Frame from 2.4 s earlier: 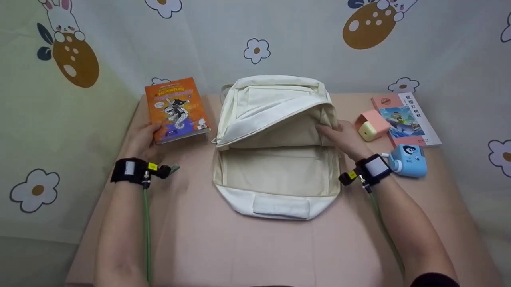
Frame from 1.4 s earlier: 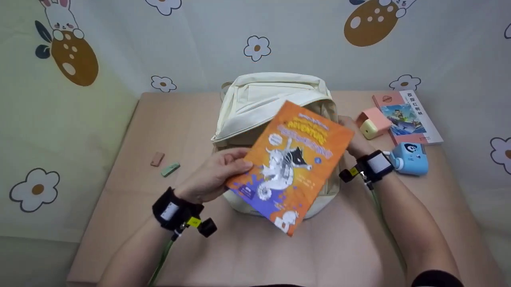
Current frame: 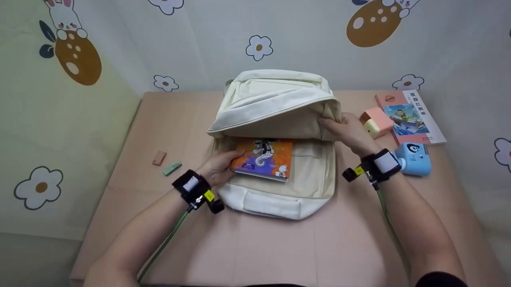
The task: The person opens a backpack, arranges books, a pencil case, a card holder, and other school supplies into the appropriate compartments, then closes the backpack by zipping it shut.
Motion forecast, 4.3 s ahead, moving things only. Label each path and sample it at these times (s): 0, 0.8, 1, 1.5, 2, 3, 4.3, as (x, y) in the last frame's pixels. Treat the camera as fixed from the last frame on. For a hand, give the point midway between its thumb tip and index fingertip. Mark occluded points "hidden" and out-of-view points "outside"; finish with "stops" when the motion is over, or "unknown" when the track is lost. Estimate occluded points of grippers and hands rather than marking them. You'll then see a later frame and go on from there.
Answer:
left hand: (241, 150) (230, 150) (219, 149) (228, 128) (229, 133) (230, 130) (233, 129)

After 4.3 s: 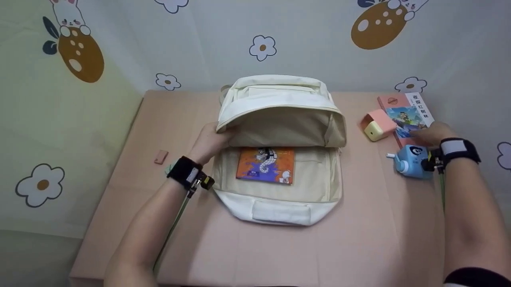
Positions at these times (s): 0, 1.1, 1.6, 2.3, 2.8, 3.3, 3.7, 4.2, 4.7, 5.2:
pink and white book: (408, 117) (409, 118) (411, 118) (422, 97) (415, 77) (373, 91) (361, 103) (300, 162) (287, 188) (286, 170)

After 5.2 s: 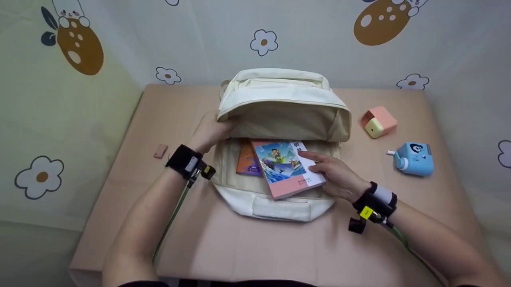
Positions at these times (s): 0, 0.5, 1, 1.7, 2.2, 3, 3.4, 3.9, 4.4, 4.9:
pink and white book: (286, 166) (276, 156) (269, 151) (269, 159) (269, 159) (269, 159) hidden hidden hidden hidden
left hand: (238, 120) (237, 121) (237, 122) (237, 123) (236, 127) (234, 146) (233, 159) (231, 172) (236, 183) (244, 184)
right hand: (301, 163) (295, 154) (290, 151) (298, 160) (346, 131) (330, 146) (327, 163) (322, 179) (319, 195) (315, 197)

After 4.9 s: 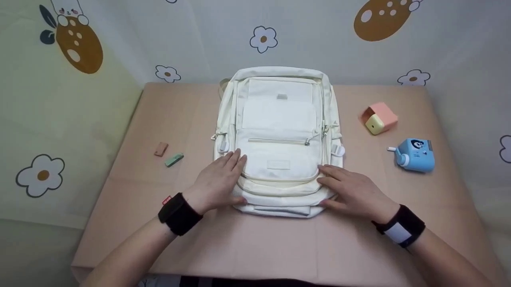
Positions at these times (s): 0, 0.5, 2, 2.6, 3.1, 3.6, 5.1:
left hand: (244, 182) (281, 170) (322, 189) (330, 195) (329, 195) (329, 195) (323, 194)
right hand: (315, 194) (312, 191) (340, 143) (338, 144) (342, 154) (341, 155) (343, 179)

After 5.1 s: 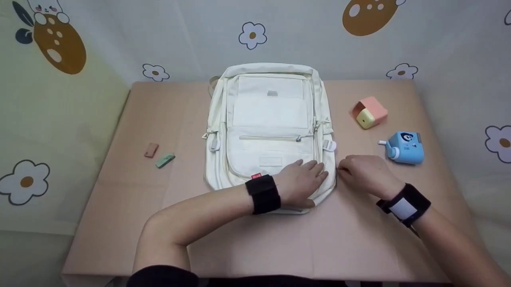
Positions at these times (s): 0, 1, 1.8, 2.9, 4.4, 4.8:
left hand: (317, 190) (308, 181) (280, 193) (275, 186) (249, 184) (248, 183)
right hand: (336, 174) (336, 192) (336, 195) (316, 204) (313, 203) (289, 204)

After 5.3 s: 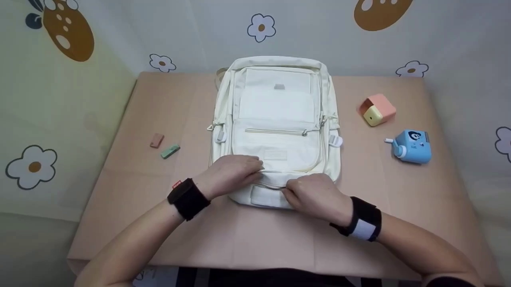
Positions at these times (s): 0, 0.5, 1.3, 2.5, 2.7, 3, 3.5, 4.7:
left hand: (254, 178) (235, 178) (234, 168) (235, 167) (235, 167) (233, 168) (257, 199) (233, 192)
right hand: (287, 195) (289, 195) (270, 195) (302, 184) (299, 185) (296, 184) stops

